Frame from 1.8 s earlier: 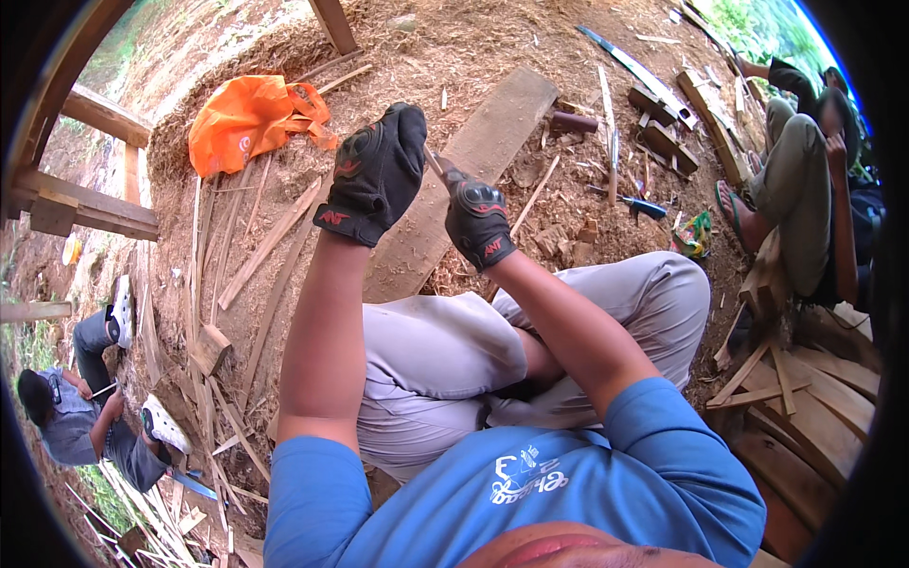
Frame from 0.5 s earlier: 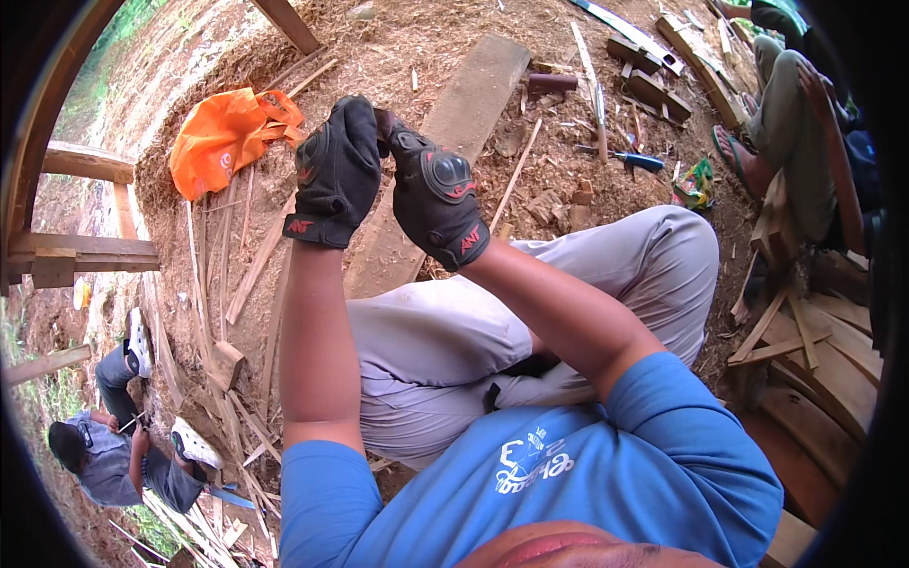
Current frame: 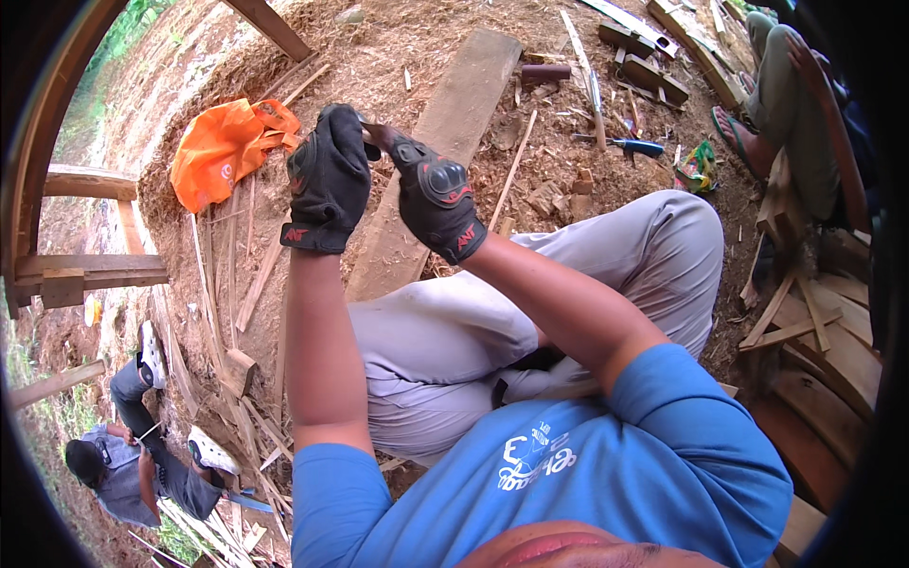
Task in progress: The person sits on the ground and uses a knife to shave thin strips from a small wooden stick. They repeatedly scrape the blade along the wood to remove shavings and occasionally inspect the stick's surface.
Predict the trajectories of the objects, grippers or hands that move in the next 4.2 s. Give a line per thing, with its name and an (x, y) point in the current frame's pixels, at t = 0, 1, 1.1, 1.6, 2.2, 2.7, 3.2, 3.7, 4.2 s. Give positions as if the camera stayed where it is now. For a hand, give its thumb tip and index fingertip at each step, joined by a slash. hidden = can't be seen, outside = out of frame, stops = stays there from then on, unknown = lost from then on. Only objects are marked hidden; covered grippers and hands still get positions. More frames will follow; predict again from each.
thin wooden stick: (366, 126) (380, 149) (379, 150) (379, 149) (364, 141) (373, 140) (382, 139) (384, 138) (365, 143)
broad-bladed knife: (384, 136) (531, 93) (532, 93) (531, 95) (373, 133) (339, 118) (402, 133) (404, 131) (373, 119)
left hand: (354, 117)/(355, 125) (302, 118)/(333, 120) (304, 117)/(335, 114) (302, 117)/(328, 114) (320, 121)/(315, 142) (322, 116)/(316, 136) (353, 105)/(355, 135) (353, 99)/(356, 131) (347, 103)/(349, 131)
right hand: (414, 170)/(376, 132) (534, 110)/(528, 94) (539, 114)/(532, 93) (538, 112)/(529, 98) (403, 148)/(368, 128) (371, 153)/(354, 117) (418, 164)/(406, 125) (414, 159)/(404, 121) (395, 162)/(381, 118)

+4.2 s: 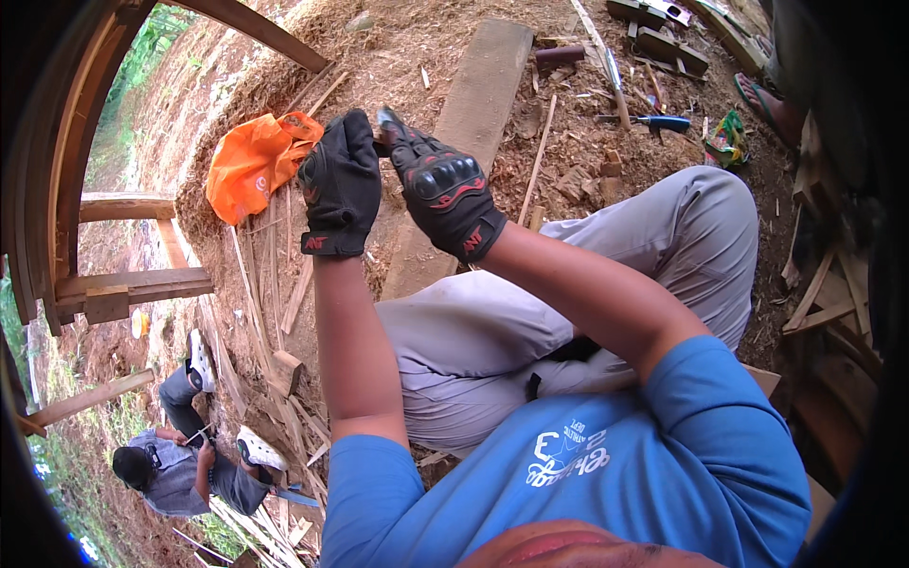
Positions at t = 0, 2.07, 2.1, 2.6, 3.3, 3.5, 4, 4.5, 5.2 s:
thin wooden stick: (382, 146) (393, 148) (393, 148) (402, 151) (402, 152) (401, 151) (413, 145) stops
broad-bladed knife: (388, 122) (387, 131) (402, 138) (423, 144) (412, 141) (417, 141) (437, 141) (373, 127) (455, 156)
left hand: (358, 111)/(367, 136) (371, 132)/(370, 146) (368, 133)/(368, 148) (365, 136)/(360, 148) (368, 140)/(368, 150) (365, 137)/(366, 150) (368, 124)/(369, 136) (356, 134)/(352, 143) (366, 129)/(369, 143)
right hand: (415, 161)/(396, 120) (435, 165)/(399, 131) (438, 167)/(402, 133) (455, 175)/(424, 138) (435, 164)/(414, 135) (438, 169)/(420, 138) (449, 167)/(436, 134) (398, 180)/(381, 136) (466, 180)/(449, 150)

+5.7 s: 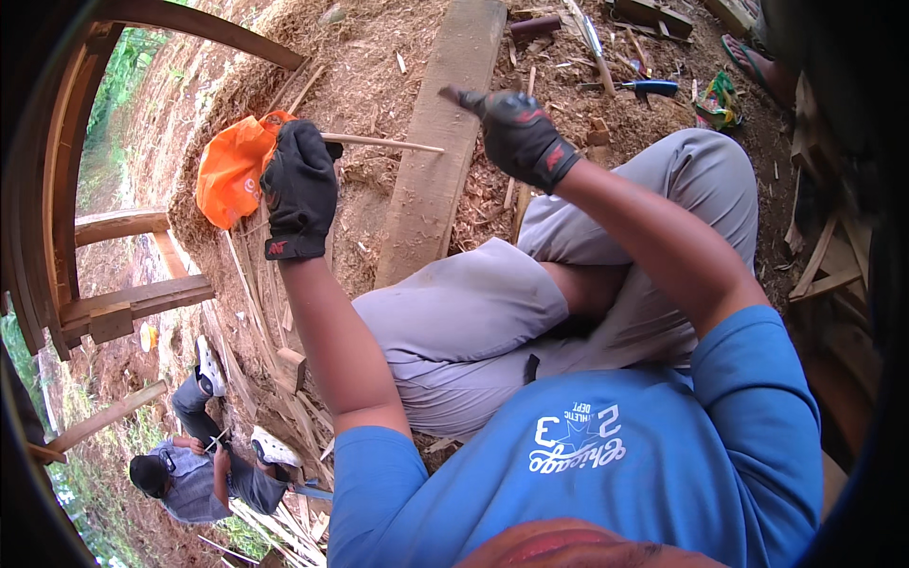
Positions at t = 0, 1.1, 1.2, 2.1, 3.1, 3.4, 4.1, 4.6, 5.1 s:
thin wooden stick: (378, 142) (372, 127) (369, 127) (367, 126) (343, 107) (361, 117) (359, 118) (349, 119) (350, 124)
broad-bladed knife: (460, 98) (519, 56) (516, 59) (512, 62) (369, 121) (457, 95) (421, 117) (405, 123) (401, 127)
left hand: (311, 130)/(313, 139) (329, 106)/(325, 125) (323, 102)/(320, 128) (317, 101)/(327, 139) (332, 95)/(326, 94) (322, 92)/(322, 94) (317, 100)/(318, 97) (312, 100)/(314, 97) (296, 109)/(307, 113)
right hand: (492, 121)/(454, 94) (528, 59)/(521, 50) (527, 62)/(517, 53) (528, 71)/(515, 57) (383, 124)/(381, 121) (471, 91)/(461, 82) (430, 127)/(433, 117) (430, 146)/(402, 117) (431, 156)/(405, 130)

